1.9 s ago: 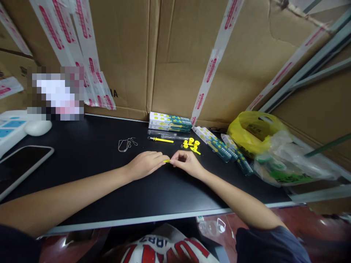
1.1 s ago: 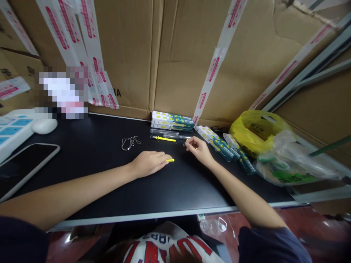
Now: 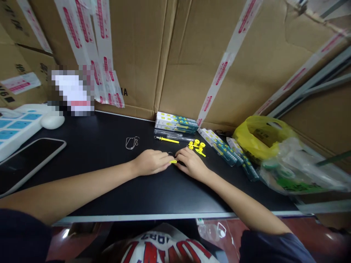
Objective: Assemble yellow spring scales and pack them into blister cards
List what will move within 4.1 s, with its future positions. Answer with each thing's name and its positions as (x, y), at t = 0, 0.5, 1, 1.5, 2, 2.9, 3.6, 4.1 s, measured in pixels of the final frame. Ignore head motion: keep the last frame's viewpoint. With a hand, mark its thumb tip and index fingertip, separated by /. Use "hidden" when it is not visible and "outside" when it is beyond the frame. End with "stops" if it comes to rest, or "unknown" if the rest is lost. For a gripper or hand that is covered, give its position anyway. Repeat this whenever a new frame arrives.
yellow plunger rod with spring: (173, 161) (143, 136) (179, 149) (172, 151) (176, 155) (173, 155) (173, 156) (171, 156)
single metal hook: hidden (172, 160) (177, 172) (179, 159) (180, 156) (180, 154) (180, 157) (178, 158)
left hand: (169, 162)/(171, 160) (145, 137)/(139, 137) (179, 150)/(174, 149) (174, 152)/(171, 153) (175, 156)/(174, 157) (175, 156)/(174, 156) (176, 157)/(175, 158) (175, 157)/(173, 159)
right hand: (174, 163)/(174, 162) (179, 164)/(180, 164) (183, 175)/(183, 175) (179, 166)/(183, 162) (179, 161)/(181, 157) (181, 152)/(183, 155) (179, 160)/(183, 159) (179, 159)/(182, 160)

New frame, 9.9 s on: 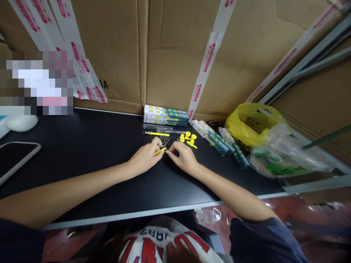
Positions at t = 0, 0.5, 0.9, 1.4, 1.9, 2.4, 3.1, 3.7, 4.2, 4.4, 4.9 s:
yellow plunger rod with spring: (160, 151) (162, 149) (161, 150) (161, 154) (161, 158) (161, 145) (163, 140) (161, 147) (158, 157) (157, 158) (155, 160)
single metal hook: (166, 150) (166, 150) (165, 152) hidden hidden hidden hidden hidden (162, 170) (162, 171) (159, 174)
left hand: (163, 151)/(163, 149) (164, 149)/(161, 151) (164, 151)/(161, 153) (165, 154)/(163, 156) (166, 159)/(163, 161) (162, 136)/(160, 138) (161, 131)/(160, 128) (162, 134)/(162, 133) (166, 141)/(164, 144) stops
right hand: (168, 151)/(172, 155) (165, 154)/(169, 156) (164, 156)/(169, 157) (166, 155)/(171, 157) (165, 160)/(166, 156) (171, 147)/(173, 148) (165, 152)/(170, 155) (160, 163)/(161, 163) (190, 144)/(190, 141) (192, 144)/(190, 141) (200, 146)/(196, 143)

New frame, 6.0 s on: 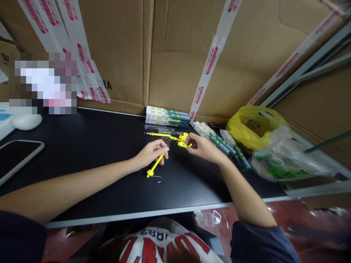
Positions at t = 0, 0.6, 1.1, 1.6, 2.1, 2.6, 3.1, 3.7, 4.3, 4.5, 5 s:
single metal hook: (158, 178) (157, 179) (157, 178) (156, 179) (156, 181) (155, 178) (153, 178) (149, 179) (144, 180) (143, 182) (141, 185)
yellow hanger tab: (184, 145) (174, 149) (173, 148) (173, 148) (170, 149) (170, 147) (169, 147) (171, 149) (174, 149) stops
left hand: (170, 148)/(166, 151) (170, 149)/(167, 152) (169, 147)/(167, 152) (169, 147)/(166, 152) (169, 148)/(165, 151) (167, 145)/(165, 149) (168, 145)/(166, 150) (168, 146)/(166, 154) (169, 150)/(164, 157) stops
right hand: (186, 148)/(186, 146) (174, 154)/(171, 151) (174, 151)/(173, 152) (175, 152)/(170, 150) (174, 153)/(168, 148) (172, 152)/(166, 146) (170, 151)/(170, 150) (172, 153)/(173, 152) (175, 150)/(175, 150) (175, 149)/(175, 150) (178, 146)/(175, 147)

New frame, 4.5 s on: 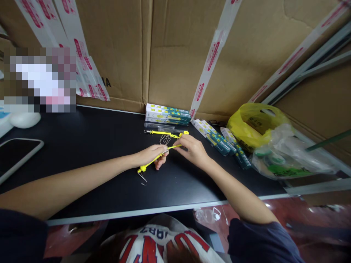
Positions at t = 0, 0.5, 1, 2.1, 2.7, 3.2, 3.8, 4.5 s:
single metal hook: (144, 180) (142, 183) (142, 182) (147, 185) (146, 184) (148, 184) (148, 183) (153, 176)
yellow hanger tab: (175, 147) (175, 146) (176, 145) (178, 146) (178, 143) (179, 144) (178, 141) (180, 139)
clear plastic tube: (172, 128) (172, 128) (172, 128) (173, 127) (196, 112) (195, 127) (194, 127) (182, 136)
left hand: (171, 147)/(165, 156) (171, 144)/(165, 156) (173, 148)/(173, 155) (173, 148)/(171, 153) (173, 147)/(172, 151) (172, 146)/(171, 150) (172, 145)/(171, 149) (165, 152)/(168, 146)
right hand: (175, 147)/(175, 148) (178, 144)/(176, 145) (180, 143)/(178, 144) (176, 132)/(176, 131) (192, 116)/(194, 118) (194, 125)/(194, 131) (188, 131)/(191, 134) (177, 140)/(178, 138)

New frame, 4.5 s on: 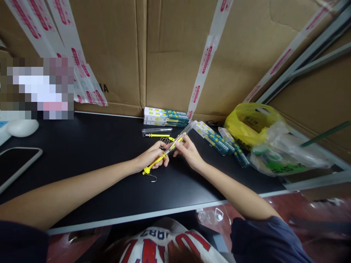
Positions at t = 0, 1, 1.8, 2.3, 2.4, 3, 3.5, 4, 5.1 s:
yellow plunger rod with spring: (156, 162) (159, 162) (161, 161) (175, 146) (176, 145) (178, 144) stops
single metal hook: (153, 178) (157, 176) (159, 173) hidden hidden hidden hidden hidden hidden
yellow hanger tab: (179, 140) (180, 139) (184, 137) (197, 127) (199, 126) (201, 124) (201, 124) (203, 120) (205, 120)
clear plastic tube: (180, 137) (185, 134) (187, 133) (201, 122) (203, 121) (206, 120) (205, 120) (194, 128) (190, 131)
left hand: (165, 154)/(167, 148) (172, 152)/(170, 147) (173, 152)/(170, 146) (172, 150)/(170, 147) (171, 149)/(170, 147) (173, 153)/(168, 152) (173, 151)/(169, 154) stops
right hand: (175, 142)/(177, 140) (181, 138)/(182, 137) (175, 147)/(179, 137) (187, 134)/(192, 126) (189, 133)/(194, 125) (192, 131)/(197, 124) (193, 131)/(195, 123) (187, 132)/(184, 131) (180, 139)/(179, 137)

